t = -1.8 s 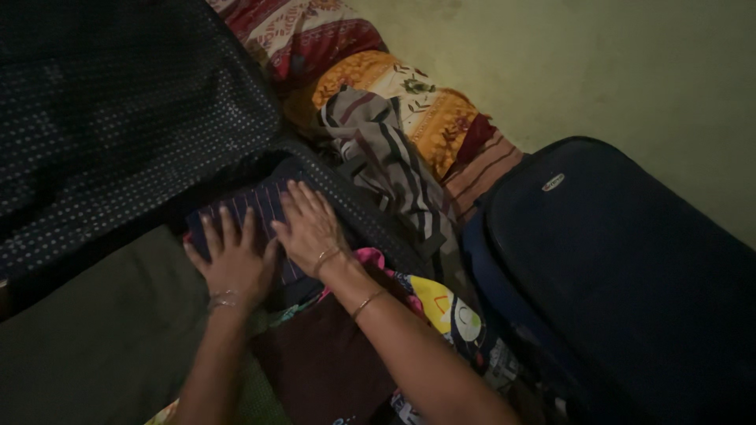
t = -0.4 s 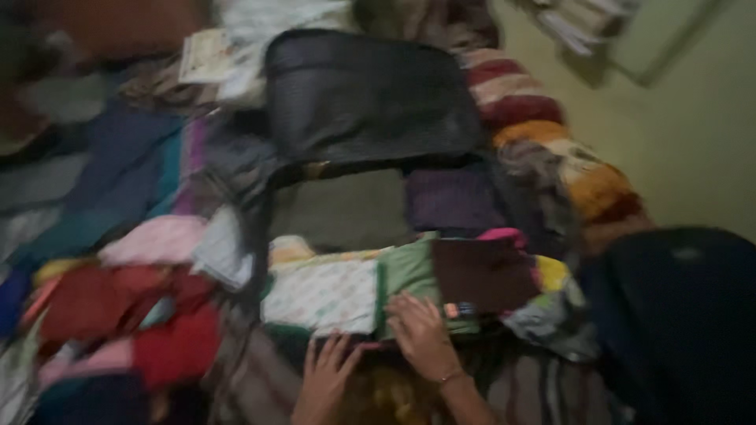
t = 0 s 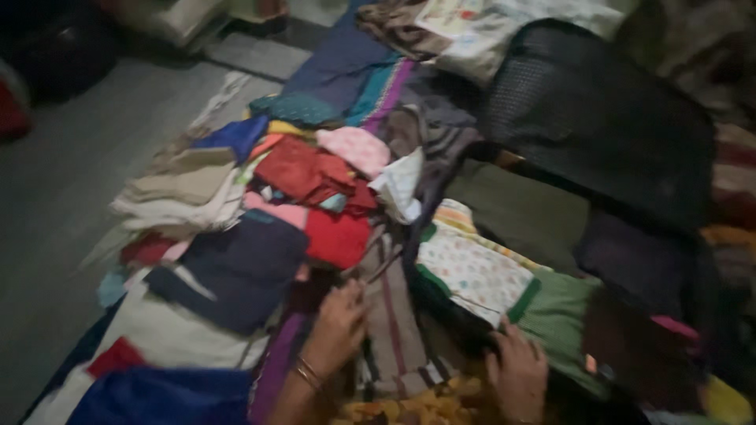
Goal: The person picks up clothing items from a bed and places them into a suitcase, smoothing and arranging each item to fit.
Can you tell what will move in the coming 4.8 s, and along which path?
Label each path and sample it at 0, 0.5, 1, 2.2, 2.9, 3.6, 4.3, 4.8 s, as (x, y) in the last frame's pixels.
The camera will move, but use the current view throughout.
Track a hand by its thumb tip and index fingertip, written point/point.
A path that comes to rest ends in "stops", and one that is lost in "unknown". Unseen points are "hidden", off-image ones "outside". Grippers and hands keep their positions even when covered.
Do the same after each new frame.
navy shorts with teal drawstring: (246, 266) (253, 260) (227, 257) (388, 366) (462, 374) (451, 383) (493, 367) (549, 323)
left hand: (366, 325)/(370, 303) (287, 297)/(252, 254) (237, 293)/(241, 285) (442, 409)/(440, 369) (437, 319)/(451, 298) (523, 420)/(547, 380) (441, 364)/(444, 346) (494, 321)/(498, 290)
right hand: (490, 356)/(497, 335) (473, 342)/(481, 323) (366, 363)/(361, 330) (430, 373)/(423, 348) (475, 383)/(472, 344) (512, 387)/(509, 353) (590, 385)/(591, 347) (646, 355)/(657, 312)

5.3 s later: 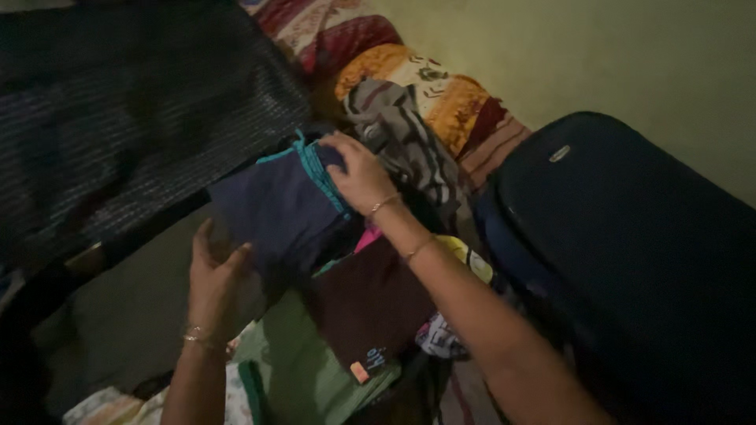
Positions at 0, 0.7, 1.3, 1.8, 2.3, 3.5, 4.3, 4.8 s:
navy shorts with teal drawstring: (283, 213) (285, 198) (306, 225) stops
left hand: (247, 248)/(219, 219) (284, 232)/(258, 210) (280, 302)/(261, 284) outside outside outside outside outside
right hand: (331, 168)/(321, 144) (303, 204)/(305, 172) (320, 259)/(323, 227) outside/(322, 420) outside outside/(328, 424) outside outside

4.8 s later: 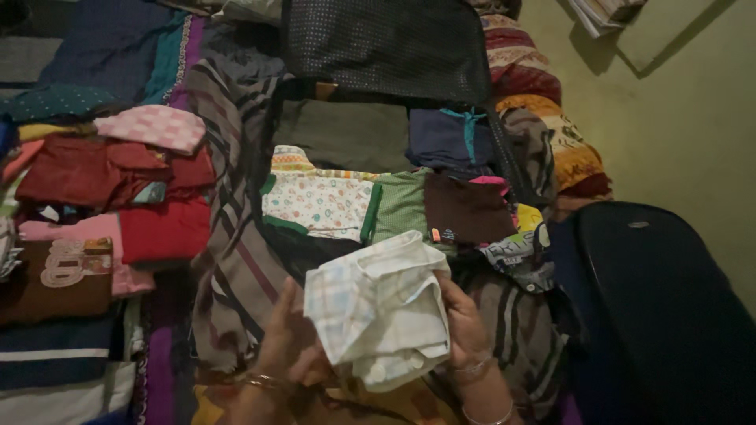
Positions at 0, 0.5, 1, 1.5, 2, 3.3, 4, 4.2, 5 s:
white plaid garment: (378, 309) (377, 318) (401, 304) (401, 311) (398, 300) (394, 305) (406, 307) (401, 288) (390, 203)
left hand: (296, 286)/(325, 281) (316, 306)/(367, 291) (411, 361)/(385, 292) (395, 324)/(391, 301) (348, 307)/(356, 282) (376, 301)/(371, 279) (370, 318)/(370, 285) (364, 295)/(365, 270) (371, 214)/(357, 178)
right hand: (439, 277)/(413, 268) (404, 312)/(415, 273) (425, 314)/(409, 297) (417, 314)/(410, 292) (461, 289)/(456, 278) (473, 286)/(448, 265) (430, 304)/(433, 277) (441, 300)/(455, 259) (404, 233)/(412, 209)

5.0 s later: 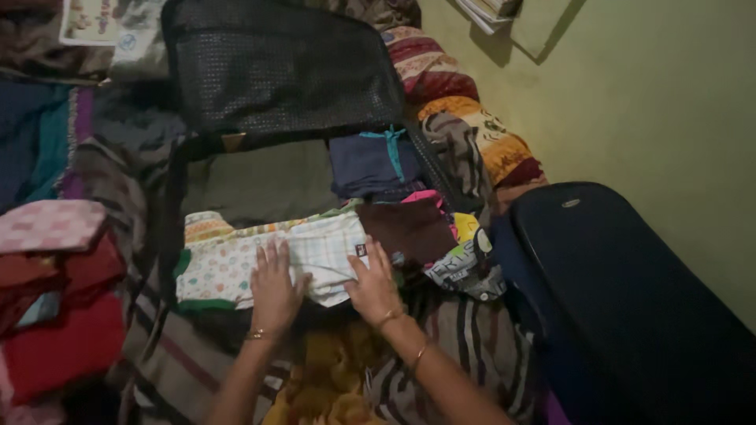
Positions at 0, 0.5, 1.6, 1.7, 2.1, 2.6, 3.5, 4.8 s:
left hand: (310, 273)/(285, 239) (339, 275)/(326, 243) (313, 274)/(306, 261) (303, 282)/(301, 275) (315, 244)/(320, 210) (326, 276)/(317, 242) (326, 327)/(322, 312) outside
right hand: (350, 284)/(353, 256) (332, 285)/(333, 240) (362, 266)/(380, 232) (363, 276)/(376, 247) (332, 240)/(329, 213) (334, 258)/(333, 227) (344, 306)/(346, 299) (264, 336)/(247, 307)

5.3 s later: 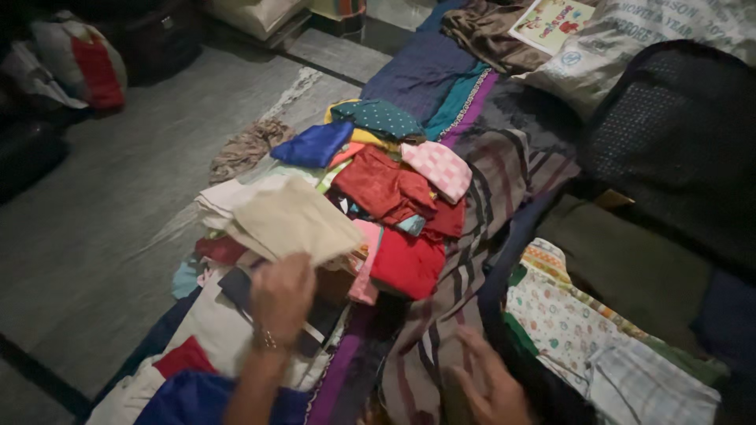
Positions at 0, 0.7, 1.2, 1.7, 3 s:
folded beige garment: (295, 224) (355, 291) (397, 334) (445, 358) (710, 421)
left hand: (312, 269)/(307, 262) (303, 320)/(303, 312) (299, 311)/(345, 314) (381, 355)/(390, 329) (618, 405)/(626, 354)
right hand: (457, 370)/(463, 334) (376, 322)/(368, 300) (442, 360)/(431, 331) (517, 381)/(521, 331) outside

